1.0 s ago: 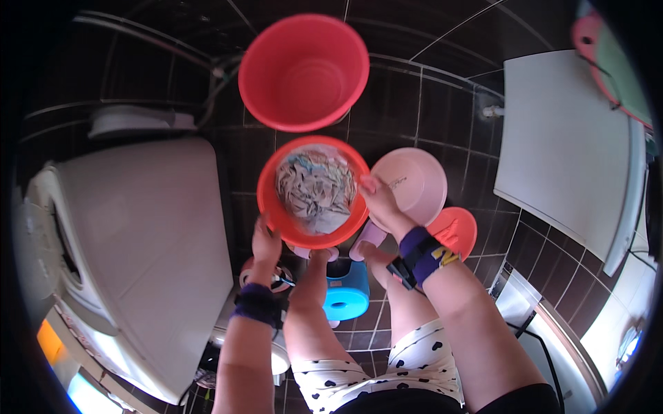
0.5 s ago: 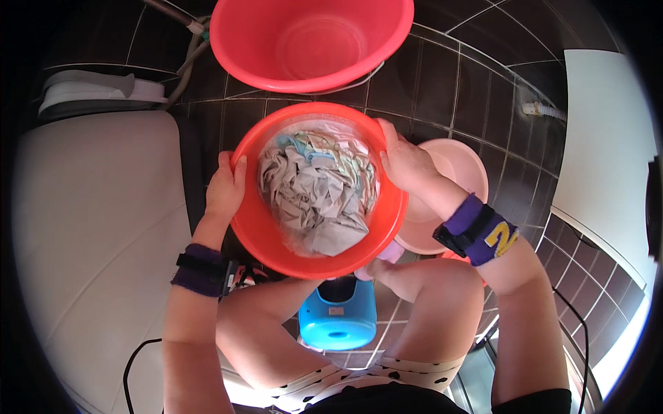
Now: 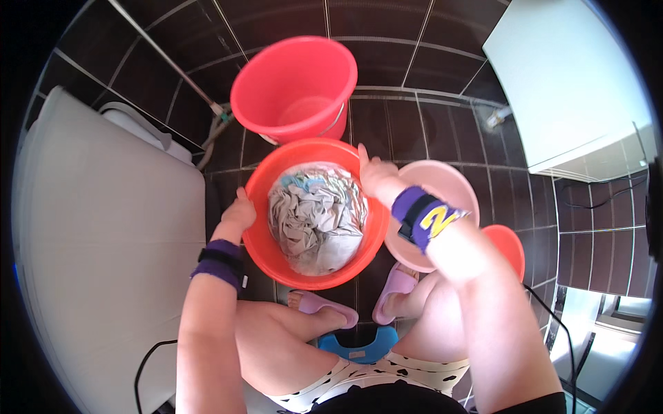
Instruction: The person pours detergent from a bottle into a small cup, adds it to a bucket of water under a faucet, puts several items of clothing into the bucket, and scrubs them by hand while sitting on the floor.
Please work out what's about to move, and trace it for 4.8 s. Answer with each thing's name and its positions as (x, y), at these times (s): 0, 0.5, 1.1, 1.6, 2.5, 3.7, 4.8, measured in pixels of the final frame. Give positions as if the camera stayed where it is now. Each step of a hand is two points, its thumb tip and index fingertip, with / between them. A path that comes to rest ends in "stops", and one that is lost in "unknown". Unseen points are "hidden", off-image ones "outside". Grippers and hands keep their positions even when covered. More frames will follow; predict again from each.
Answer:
large orange-red wash basin: (316, 213) (315, 213) (322, 229) (337, 271) stops
bundle of wet light-colored clothes: (316, 217) (317, 218) (323, 231) (336, 262) (345, 264) (344, 263) (337, 257)
left hand: (252, 201)/(241, 192) (325, 271)/(317, 265) (336, 286)/(331, 274) (352, 320)/(344, 311) (331, 272)/(334, 246) (316, 273)/(334, 244) (323, 277)/(323, 272)
right hand: (365, 175)/(365, 149) (337, 274)/(340, 270) (344, 270)/(346, 265) (357, 305)/(355, 298) (354, 265)/(351, 244) (326, 314)/(319, 307) (340, 280)/(341, 279)

